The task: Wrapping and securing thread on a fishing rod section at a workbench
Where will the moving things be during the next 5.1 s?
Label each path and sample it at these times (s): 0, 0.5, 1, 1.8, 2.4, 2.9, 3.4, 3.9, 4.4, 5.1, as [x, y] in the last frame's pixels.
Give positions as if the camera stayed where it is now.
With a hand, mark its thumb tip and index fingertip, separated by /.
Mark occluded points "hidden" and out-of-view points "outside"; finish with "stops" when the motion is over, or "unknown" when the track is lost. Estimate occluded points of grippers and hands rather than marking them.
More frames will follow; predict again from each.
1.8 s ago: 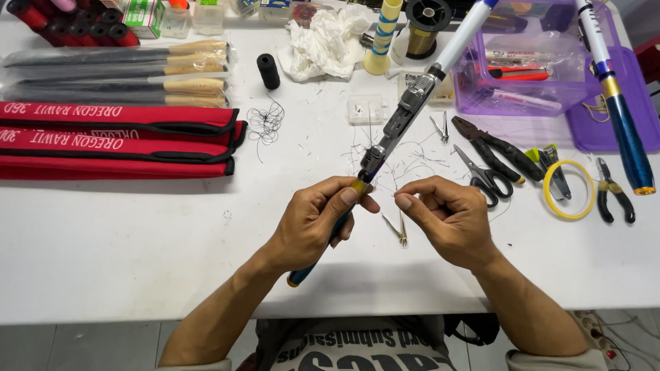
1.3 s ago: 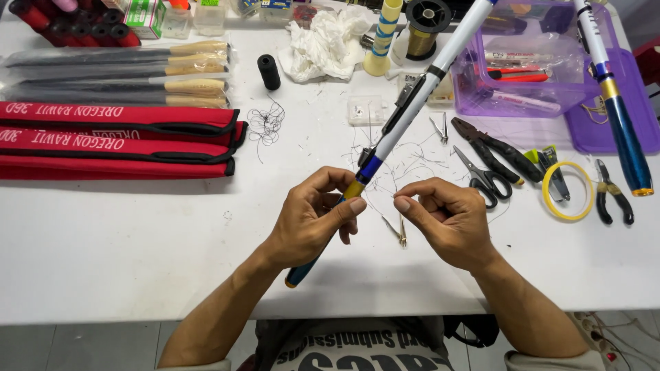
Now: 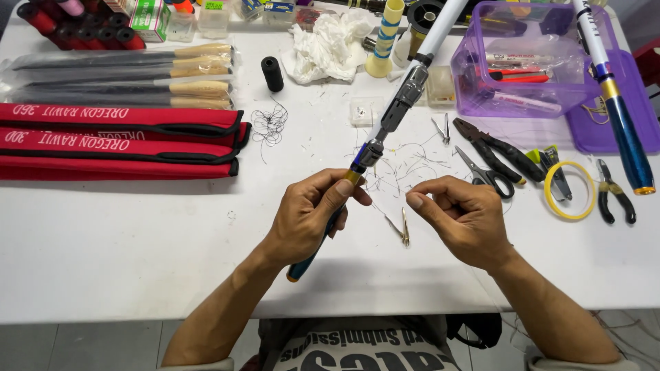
thin wrapping thread: [389, 188] [390, 189] [395, 192] [398, 195] stops
left hand: [348, 182]/[364, 181] [359, 197]/[359, 183] [347, 184]/[369, 182] [351, 187]/[357, 178] [349, 184]/[358, 180] [361, 202]/[355, 183] [350, 187]/[372, 188] [354, 195]/[369, 191] [362, 203]/[358, 181] [355, 192]/[347, 174]
right hand: [413, 200]/[412, 197] [415, 202]/[413, 201] [421, 206]/[418, 203] [427, 214]/[425, 212] [430, 215]/[426, 214] [423, 213]/[421, 211] [427, 214]/[423, 213] [429, 216]/[425, 215] [429, 217]/[423, 214] [431, 223]/[423, 221]

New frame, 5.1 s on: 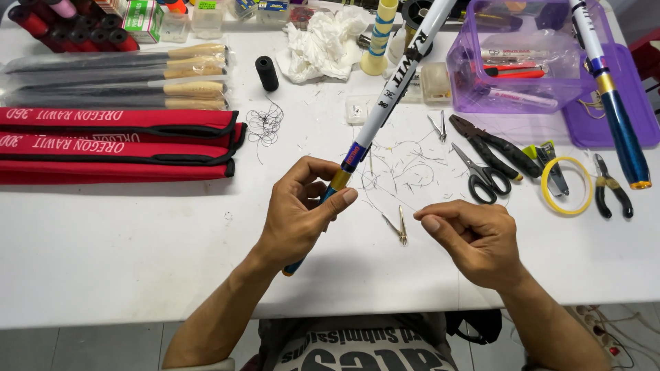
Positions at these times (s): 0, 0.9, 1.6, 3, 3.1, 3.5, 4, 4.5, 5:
white fishing rod with blue handle: [374, 121] [394, 124] [399, 121] [395, 123] [396, 123] [398, 127] [403, 123] [398, 124] [383, 120]
left hand: [350, 192]/[343, 174] [352, 195]/[362, 180] [346, 188]/[366, 187] [355, 195]/[364, 188] [352, 194]/[365, 190] [363, 212]/[363, 189] [351, 197]/[372, 197] [356, 203]/[362, 193] [355, 202]/[352, 177]

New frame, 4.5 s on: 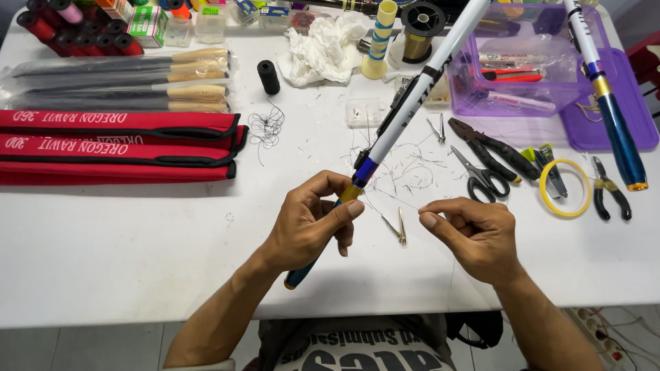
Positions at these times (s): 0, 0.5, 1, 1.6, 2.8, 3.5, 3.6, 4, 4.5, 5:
white fishing rod with blue handle: [397, 126] [383, 122] [386, 120] [393, 123] stops
left hand: [356, 203]/[362, 194] [355, 202]/[352, 178] [348, 190]/[360, 188] [354, 201]/[359, 190] [352, 199]/[358, 191] [354, 200]/[357, 191] [349, 195]/[362, 194] [343, 194]/[357, 188] [348, 195]/[362, 190] [359, 211]/[353, 189]
right hand: [427, 220]/[424, 216] [436, 217]/[428, 217] [433, 217]/[432, 215] [433, 217]/[433, 215] [435, 221]/[433, 220] [436, 223]/[433, 222] stops

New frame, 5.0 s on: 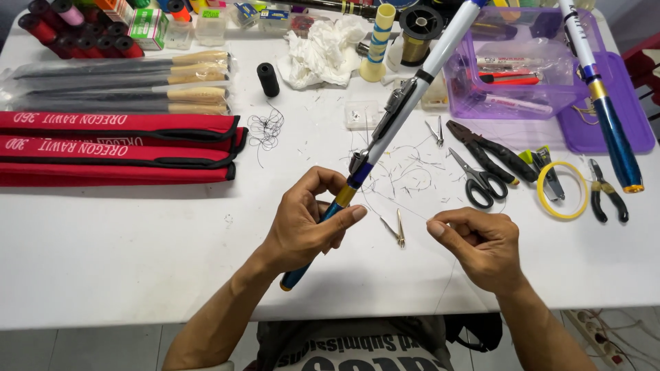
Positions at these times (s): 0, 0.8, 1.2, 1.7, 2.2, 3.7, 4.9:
white fishing rod with blue handle: [389, 127] [392, 127] [397, 127] [403, 125] [402, 127] [408, 128] [398, 130]
left hand: [358, 213]/[352, 190] [354, 213]/[353, 191] [355, 206]/[360, 194] [348, 197]/[364, 197] [353, 203]/[364, 199] [355, 204]/[366, 196] [362, 218]/[361, 196]

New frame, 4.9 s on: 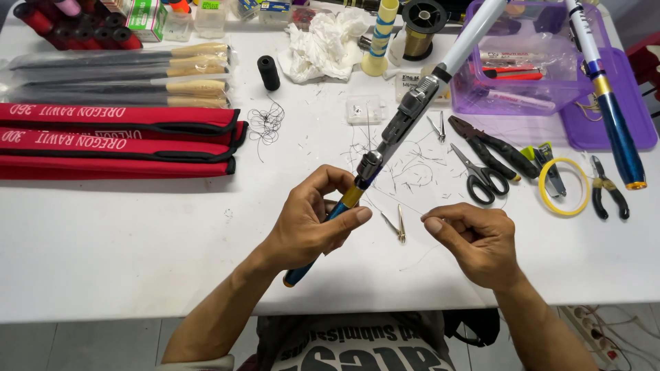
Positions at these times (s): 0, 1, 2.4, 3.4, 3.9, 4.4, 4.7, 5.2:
left hand: [363, 213]/[362, 190] [365, 210]/[357, 179] [362, 206]/[360, 191] [354, 198]/[376, 200] [360, 206]/[364, 197] [354, 200]/[364, 199] [356, 203]/[370, 201] [350, 191]/[369, 189]

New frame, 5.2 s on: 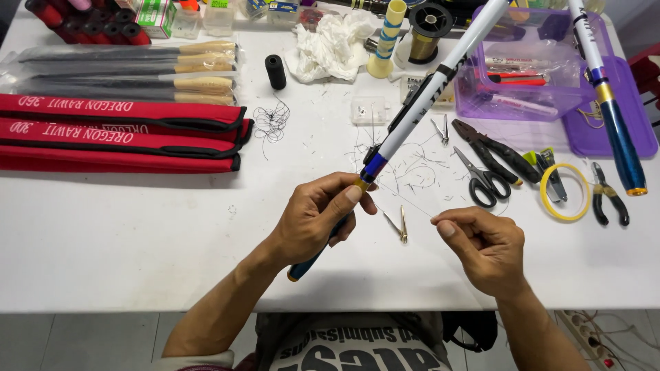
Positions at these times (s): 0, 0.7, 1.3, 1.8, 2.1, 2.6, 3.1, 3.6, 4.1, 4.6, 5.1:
white fishing rod with blue handle: [406, 124] [405, 125] [393, 121] [397, 122] [399, 123] [402, 126] [399, 126] [397, 126] [390, 125] [409, 129] [408, 132]
left hand: [356, 191]/[375, 189] [356, 189]/[369, 186] [358, 190]/[360, 158] [357, 191]/[362, 159] [355, 191]/[363, 162] [366, 213]/[360, 188] [362, 201]/[362, 188] [363, 203]/[361, 187] [359, 198]/[355, 182] [360, 203]/[370, 195] [357, 192]/[381, 198]
right hand: [444, 226]/[437, 224] [441, 226]/[439, 221] [444, 232]/[441, 225] [447, 235]/[445, 230] [447, 230]/[445, 225] [442, 232]/[439, 226] [444, 236]/[439, 230] [445, 231]/[440, 224] [451, 238]/[451, 229] [436, 229]/[435, 222] [438, 231]/[435, 223]

